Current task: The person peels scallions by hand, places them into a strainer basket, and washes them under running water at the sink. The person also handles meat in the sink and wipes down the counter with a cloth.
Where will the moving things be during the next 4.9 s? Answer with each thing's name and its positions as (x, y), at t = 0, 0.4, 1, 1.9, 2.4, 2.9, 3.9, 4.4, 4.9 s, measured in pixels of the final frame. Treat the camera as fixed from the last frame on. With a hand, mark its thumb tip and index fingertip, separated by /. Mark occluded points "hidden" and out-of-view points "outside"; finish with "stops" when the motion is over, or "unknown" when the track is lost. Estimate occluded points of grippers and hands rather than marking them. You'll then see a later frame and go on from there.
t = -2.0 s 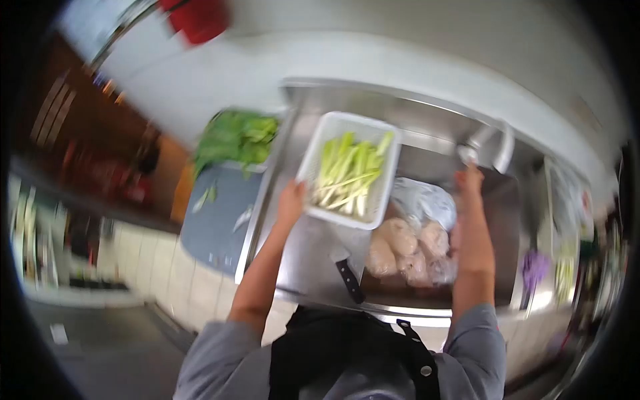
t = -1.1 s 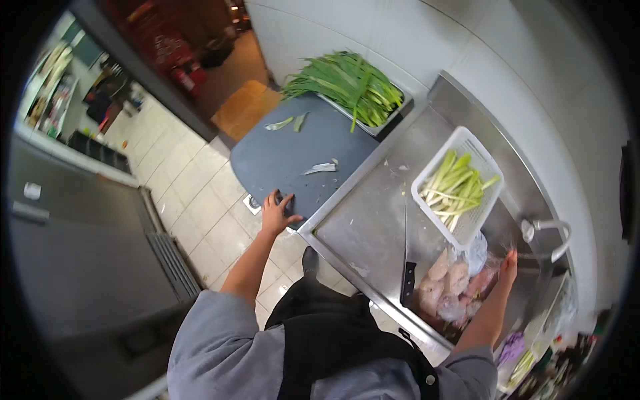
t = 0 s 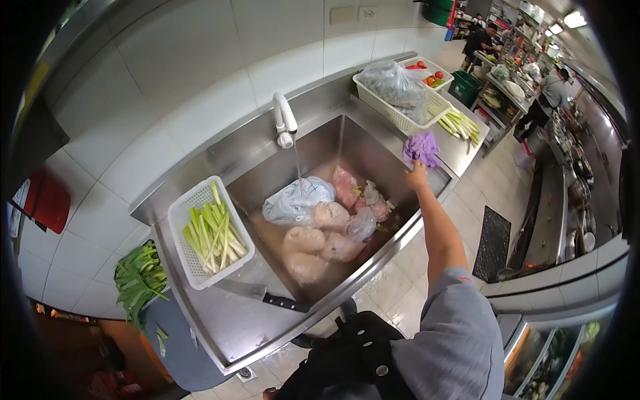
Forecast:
purple cloth: (422, 149) (419, 151) (277, 336) outside (171, 397) (155, 353) (240, 365) (192, 372) (166, 321)
left hand: (279, 383)/(275, 381) (306, 395)/(302, 394) outside outside (162, 391)/(161, 387) (149, 344)/(148, 339) (260, 384)/(264, 379) (186, 380)/(179, 367) (160, 311)/(151, 305)
right hand: (404, 172)/(413, 160) (412, 164)/(422, 152) (295, 360)/(278, 335) unknown

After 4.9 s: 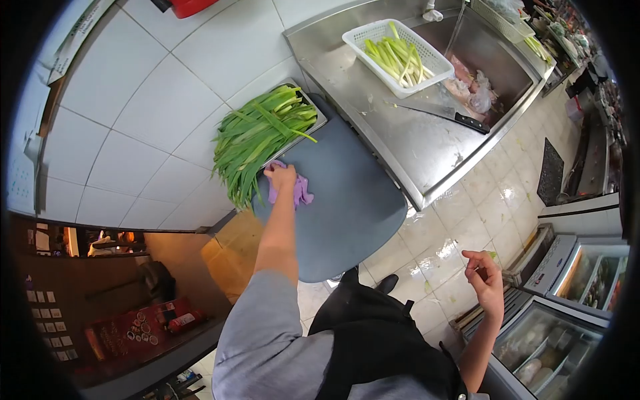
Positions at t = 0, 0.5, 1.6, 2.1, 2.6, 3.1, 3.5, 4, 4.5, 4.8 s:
purple cloth: (290, 186) (290, 177) (371, 220) (337, 239) (483, 251) (481, 187) (442, 175) stops
black-handled kitchen knife: (452, 116) (452, 116) (452, 116) (452, 116) (452, 116) (452, 116) (452, 116) (455, 114) (458, 114) (486, 101)
left hand: (289, 167)/(272, 164) (308, 161)/(306, 149) (345, 236)/(355, 223) (355, 269)/(355, 257) (494, 271)/(504, 250) (430, 122)/(433, 119) (420, 89)/(421, 88) (468, 112)/(452, 110) (474, 113)/(455, 114) (495, 97)/(490, 96)
right hand: (468, 272)/(466, 257) (462, 264)/(460, 249) (458, 292)/(453, 281) (477, 308)/(474, 298) (493, 273)/(499, 255) (513, 181)/(506, 158) (488, 83)/(482, 81) (451, 3)/(450, 2) (453, 36)/(450, 34) (501, 90)/(495, 95)

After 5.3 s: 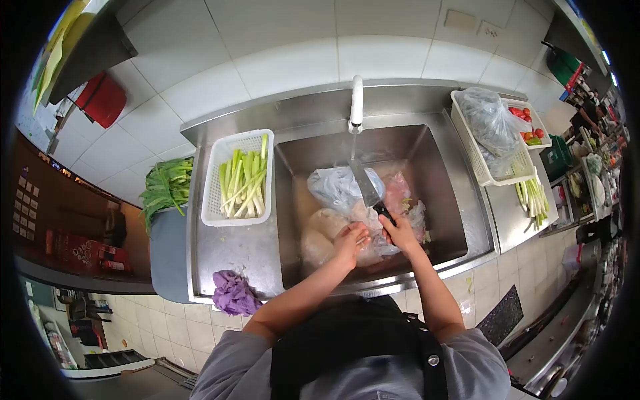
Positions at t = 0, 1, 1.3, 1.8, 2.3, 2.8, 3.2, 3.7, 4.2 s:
white strainer basket of peeled scallions: (238, 178) (238, 178) (238, 178) (238, 178) (238, 178) (238, 178) (239, 182) (307, 198) (351, 182)
black-handled kitchen knife: (374, 199) (379, 178) (393, 183) (443, 182) (460, 167) stops
left hand: (361, 225)/(362, 226) (357, 143)/(355, 145) (362, 132)/(358, 135) (366, 146)/(363, 151) (345, 156)/(344, 152) (259, 230)/(262, 231) (240, 212)/(242, 216) (308, 245)/(306, 240) (370, 193)/(359, 183)
right hand: (381, 219)/(382, 225) (390, 205)/(398, 190) (404, 212)/(412, 197) (448, 210)/(456, 197) (430, 170)/(431, 162) (353, 111)/(335, 114) (358, 109)/(342, 106) (329, 204)/(327, 202) (381, 178)/(377, 184)

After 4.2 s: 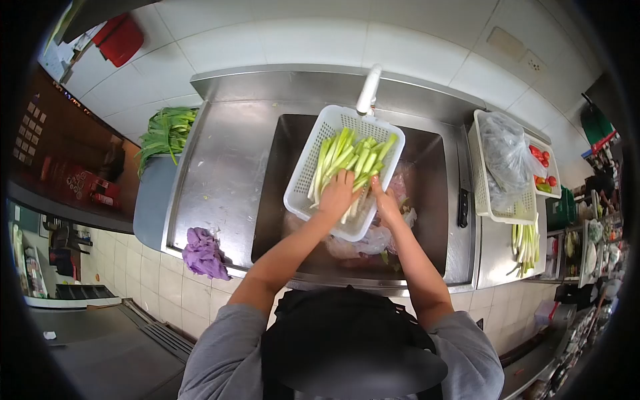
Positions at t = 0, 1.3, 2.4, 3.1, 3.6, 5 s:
white strainer basket of peeled scallions: (345, 172) (345, 189) (351, 156) (379, 154) (376, 158) (349, 163)
left hand: (361, 189)/(352, 176) (325, 210)/(324, 201) (317, 159)/(320, 150) (349, 188)/(336, 178) (326, 160)/(325, 148) (352, 159)/(379, 149)
right hand: (375, 177)/(372, 181) (361, 106)/(354, 116) (393, 160)/(413, 150) (375, 192)/(378, 185) (428, 185)/(417, 181) (389, 195)/(386, 190)

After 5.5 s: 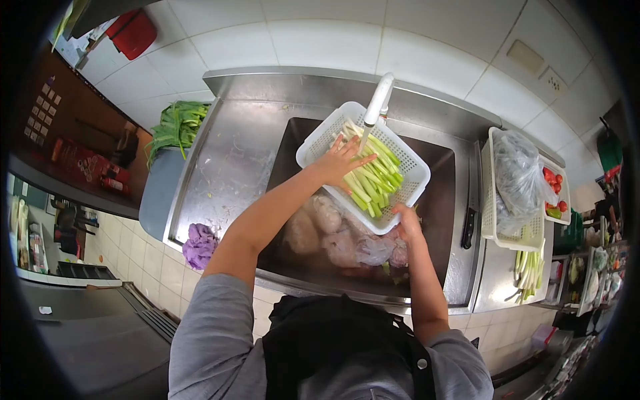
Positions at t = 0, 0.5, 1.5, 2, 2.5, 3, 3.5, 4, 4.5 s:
white strainer basket of peeled scallions: (364, 168) (355, 173) (362, 177) (364, 176) (366, 176) (368, 181) (368, 173) (355, 181) (360, 182)
purple cloth: (200, 246) (200, 246) (210, 213) (207, 255) (181, 240) (216, 160) (226, 181) (182, 221) (221, 122)
left hand: (347, 193)/(378, 157) (231, 227)/(225, 212) (211, 226)/(205, 207) (221, 257)/(218, 251) (183, 240)/(175, 231) (223, 162)/(220, 147) (224, 194)/(221, 168) (192, 212)/(177, 207) (234, 119)/(227, 107)
right hand: (394, 211)/(393, 201) (386, 215)/(387, 200) (379, 225)/(380, 214) (379, 224)/(381, 211) (382, 225)/(384, 212) (379, 232)/(381, 222) (379, 225)/(382, 213) (370, 228)/(372, 216) (367, 230)/(372, 220)

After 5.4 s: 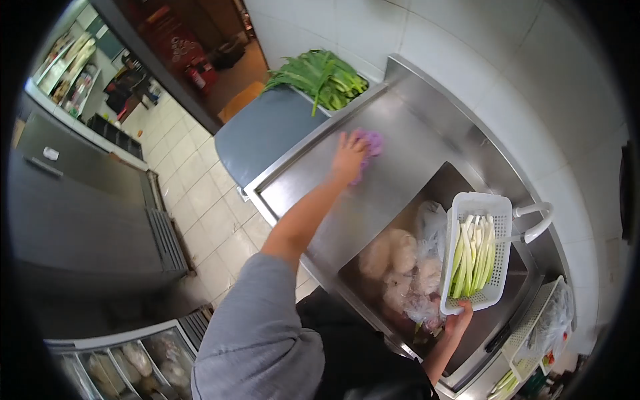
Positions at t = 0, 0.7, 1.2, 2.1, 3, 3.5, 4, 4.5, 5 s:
white strainer basket of peeled scallions: (476, 252) (473, 254) (456, 263) (457, 261) (460, 254) (461, 266) (459, 262) (467, 249) (476, 227)
purple cloth: (365, 148) (311, 248) (353, 260) (406, 69) (402, 94) (494, 199) (438, 145) (405, 146) (405, 146)
left hand: (359, 160)/(366, 145) (324, 246)/(320, 242) (348, 251)/(350, 245) (411, 74)/(409, 64) (411, 112)/(413, 104) (485, 217)/(492, 216) (436, 138)/(442, 138) (441, 228)/(441, 227) (427, 243)/(441, 229)
right hand: (461, 302)/(464, 289) (467, 305)/(470, 290) (457, 307)/(459, 297) (441, 305)/(448, 295) (445, 296)/(448, 288) (440, 305)/(447, 296) (446, 305)/(452, 295) (473, 292)/(474, 283) (515, 233)/(515, 225)

